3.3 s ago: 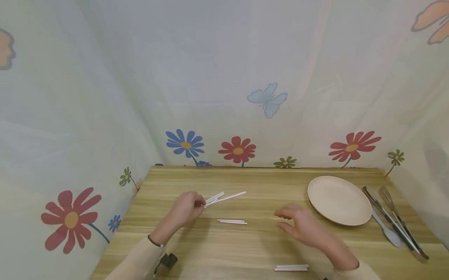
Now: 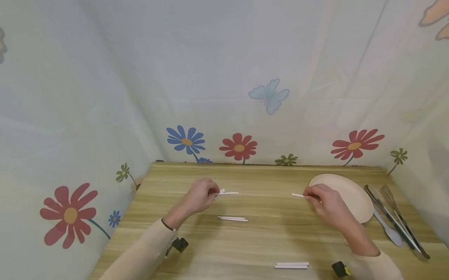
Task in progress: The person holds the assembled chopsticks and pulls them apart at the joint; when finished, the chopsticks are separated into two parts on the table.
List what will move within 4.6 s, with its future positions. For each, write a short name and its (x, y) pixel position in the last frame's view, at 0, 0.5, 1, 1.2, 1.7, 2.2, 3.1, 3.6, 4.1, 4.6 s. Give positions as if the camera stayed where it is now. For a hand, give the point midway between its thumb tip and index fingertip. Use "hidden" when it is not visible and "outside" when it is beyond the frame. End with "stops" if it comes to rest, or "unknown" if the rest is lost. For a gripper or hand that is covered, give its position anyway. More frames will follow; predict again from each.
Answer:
white chopstick tip half: (226, 194) (229, 200) (230, 204) (230, 206) (231, 210) (231, 212) (230, 214) stops
white chopstick handle half: (304, 197) (302, 206) (300, 213) (300, 217) (298, 225) (296, 232) (294, 240) (293, 244) (292, 246) (291, 248)
left hand: (215, 193) (217, 198) (218, 202) (219, 204) (219, 208) (219, 209) stops
right hand: (298, 195) (295, 205) (293, 212) (293, 216) (291, 223) (288, 230) (285, 238) (284, 241) (283, 244) (282, 245)

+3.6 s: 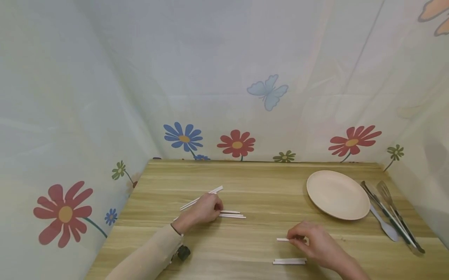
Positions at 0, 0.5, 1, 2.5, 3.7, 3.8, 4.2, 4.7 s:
white chopstick handle half: (291, 240) (290, 243) (289, 245) (288, 250) (288, 255) stops
left hand: (217, 209) (216, 210) (216, 210) (204, 202) (192, 207) stops
right hand: (283, 238) (281, 241) (280, 242) (279, 247) (280, 252) stops

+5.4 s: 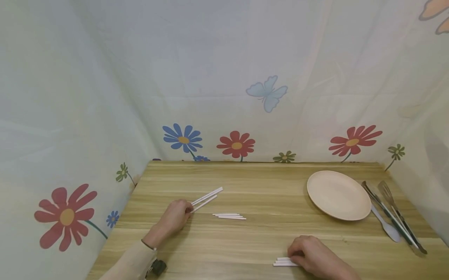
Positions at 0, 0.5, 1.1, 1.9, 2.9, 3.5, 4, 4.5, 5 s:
white chopstick tip half: (193, 211) (194, 210) (203, 205) (219, 199) (233, 197) (241, 198) (242, 200) (211, 189) (220, 192)
white chopstick handle half: (208, 201) (210, 200) (221, 198) (237, 195) (252, 196) (263, 198) (264, 200) (297, 191) (290, 195)
left hand: (189, 210) (191, 209) (200, 203) (213, 198) (227, 195) (237, 197) (239, 197) (210, 187) (218, 191)
right hand: (282, 256) (283, 255) (280, 235) (272, 214) (266, 201) (259, 198) (260, 197) (291, 191) (286, 194)

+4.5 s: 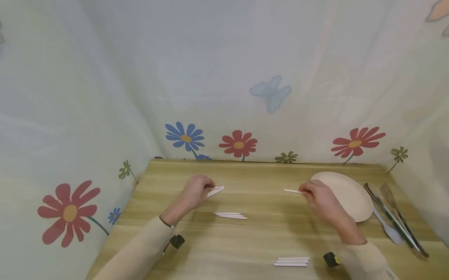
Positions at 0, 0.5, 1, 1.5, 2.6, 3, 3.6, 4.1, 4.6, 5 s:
white chopstick tip half: (213, 188) (221, 192) (223, 195) (224, 200) (224, 207) (224, 208) stops
white chopstick handle half: (298, 191) (292, 195) (292, 199) (292, 205) (291, 224) (291, 229) (293, 235) (292, 239) stops
left hand: (212, 186) (220, 190) (223, 193) (223, 198) (222, 205) stops
right hand: (293, 192) (287, 194) (287, 198) (287, 204) (286, 222) (286, 227) (288, 233) (287, 237) stops

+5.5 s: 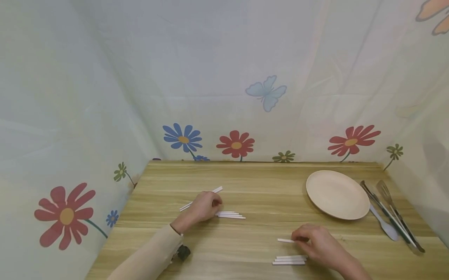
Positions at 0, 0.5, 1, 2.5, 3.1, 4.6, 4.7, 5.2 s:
white chopstick handle half: (292, 241) (291, 244) (291, 247) (291, 253) stops
white chopstick tip half: (188, 206) (188, 206) (188, 206) (188, 206) (194, 203) (198, 199) (200, 198) (210, 195)
white chopstick handle half: (215, 191) (215, 191) (215, 191) (215, 191) (213, 192) (216, 189) (218, 188) (229, 187)
left hand: (217, 203) (207, 199) (200, 199) (194, 202) (193, 201) (194, 197) (196, 196) (205, 194)
right hand: (287, 240) (286, 242) (286, 245) (288, 250) (287, 251) (286, 240) (285, 237) (279, 224)

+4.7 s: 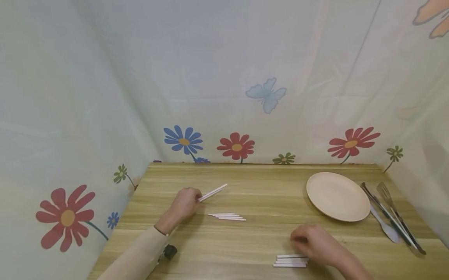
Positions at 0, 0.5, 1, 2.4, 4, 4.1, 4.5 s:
white chopstick tip half: (201, 200) (211, 196) (221, 196) (237, 201) hidden (216, 194) (221, 197)
white chopstick handle half: (218, 190) (229, 188) (239, 190) (260, 200) hidden (296, 189) (288, 197)
left hand: (196, 198) (205, 196) (215, 195) (229, 201) unknown
right hand: (286, 239) (280, 226) (273, 215) (258, 200) unknown

